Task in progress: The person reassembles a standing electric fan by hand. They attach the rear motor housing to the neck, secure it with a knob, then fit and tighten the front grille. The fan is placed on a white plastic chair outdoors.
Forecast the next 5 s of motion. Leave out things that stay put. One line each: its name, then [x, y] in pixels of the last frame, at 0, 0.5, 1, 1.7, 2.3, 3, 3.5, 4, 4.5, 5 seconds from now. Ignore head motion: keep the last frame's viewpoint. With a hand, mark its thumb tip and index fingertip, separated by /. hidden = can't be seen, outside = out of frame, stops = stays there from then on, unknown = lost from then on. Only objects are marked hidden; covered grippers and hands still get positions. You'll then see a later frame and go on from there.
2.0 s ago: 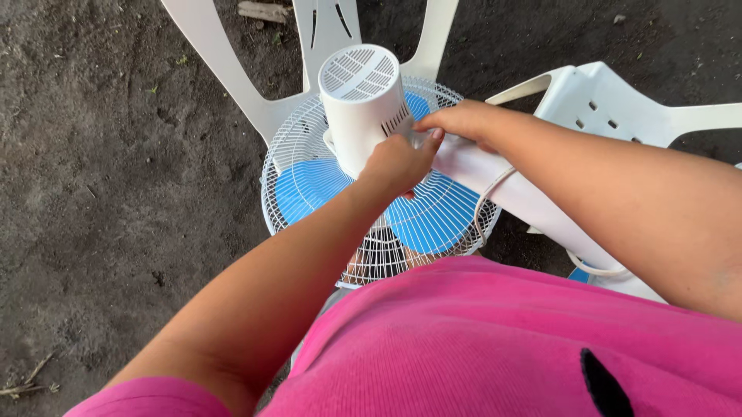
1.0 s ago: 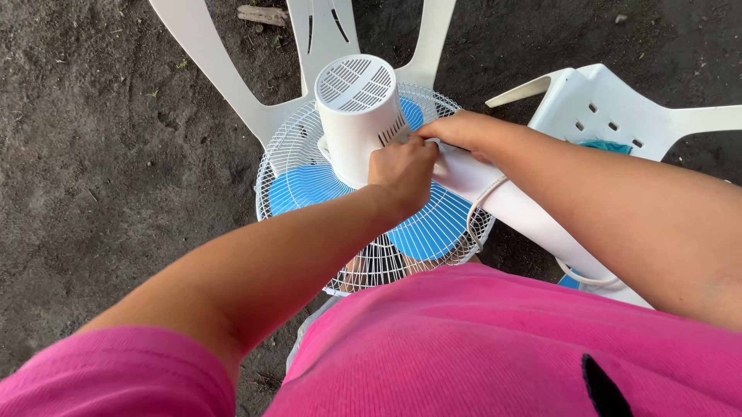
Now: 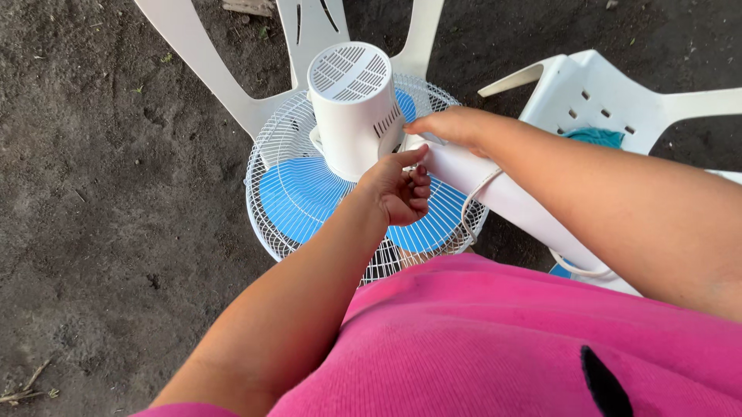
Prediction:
white electric fan with blue blades: [383, 164] [388, 160] [382, 157] [377, 166] [352, 156] [320, 187] [341, 130] [361, 141] [410, 273] [324, 270]
left hand: [427, 147]/[416, 170] [438, 156]/[422, 174] [422, 177]/[398, 188] [160, 145]/[223, 157] [58, 156]/[75, 137] unknown
right hand: [408, 129]/[422, 140] [411, 127]/[420, 140] [406, 160]/[446, 146] [449, 188]/[444, 148] [438, 161]/[434, 116] [370, 155]/[356, 91] [363, 107]/[356, 79] [373, 143]/[363, 111] [459, 269]/[422, 141] [332, 290]/[531, 146]

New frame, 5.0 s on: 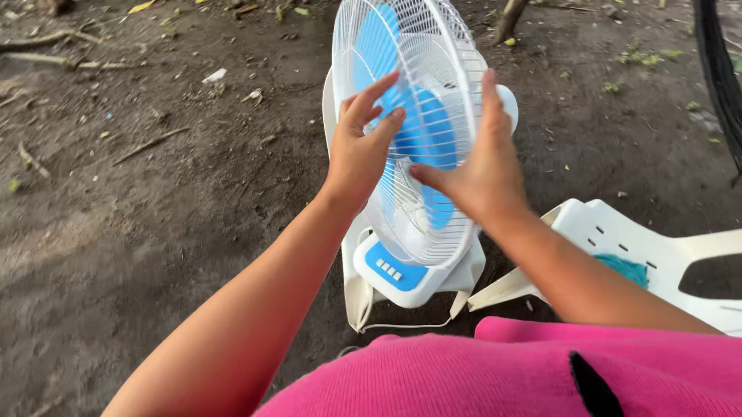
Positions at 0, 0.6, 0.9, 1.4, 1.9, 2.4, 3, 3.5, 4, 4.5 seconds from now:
white electric fan with blue blades: [412, 151] [423, 134] [427, 130] [436, 126] [439, 129] [437, 134] [427, 133] [429, 135] [433, 138] [427, 135]
left hand: [399, 116]/[393, 78] [340, 54]/[328, 47] [313, 13]/[308, 19] [325, 38]/[313, 61] [343, 32]/[321, 66] [355, 39]/[329, 77] [320, 48]/[332, 61] [324, 29]/[337, 54] [395, 71]/[402, 89] [429, 80]/[436, 91]
right hand: [410, 174]/[494, 74] [499, 177]/[527, 76] [516, 163]/[532, 65] [561, 132]/[557, 44] [590, 94]/[585, 32] [510, 99]/outside [473, 111]/outside [484, 176]/[538, 166] [416, 181]/[427, 203] [477, 156]/[477, 176]

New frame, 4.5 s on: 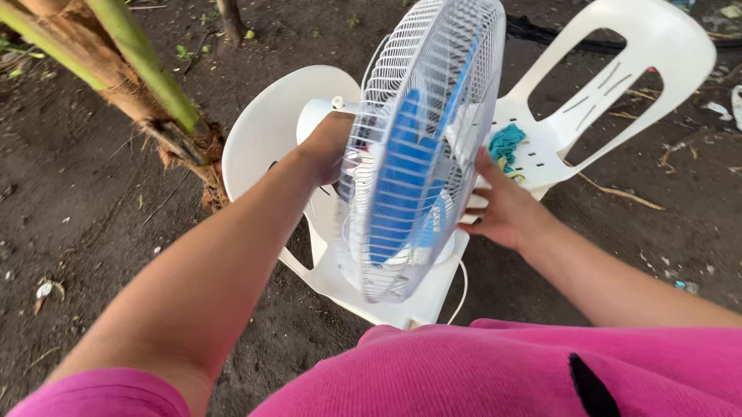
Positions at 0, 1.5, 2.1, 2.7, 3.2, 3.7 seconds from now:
white electric fan with blue blades: [400, 168] [432, 154] [441, 162] [482, 175] stops
left hand: [384, 124]/[394, 128] [375, 124]/[390, 134] [346, 160]/[326, 145] [493, 206]/[454, 143] [488, 202]/[453, 137] [480, 205]/[445, 143]
right hand: [485, 151]/[467, 163] [519, 81]/[509, 53] [562, 142]/[583, 71] [504, 212]/[534, 124] [513, 190]/[539, 102] [514, 193]/[536, 109]

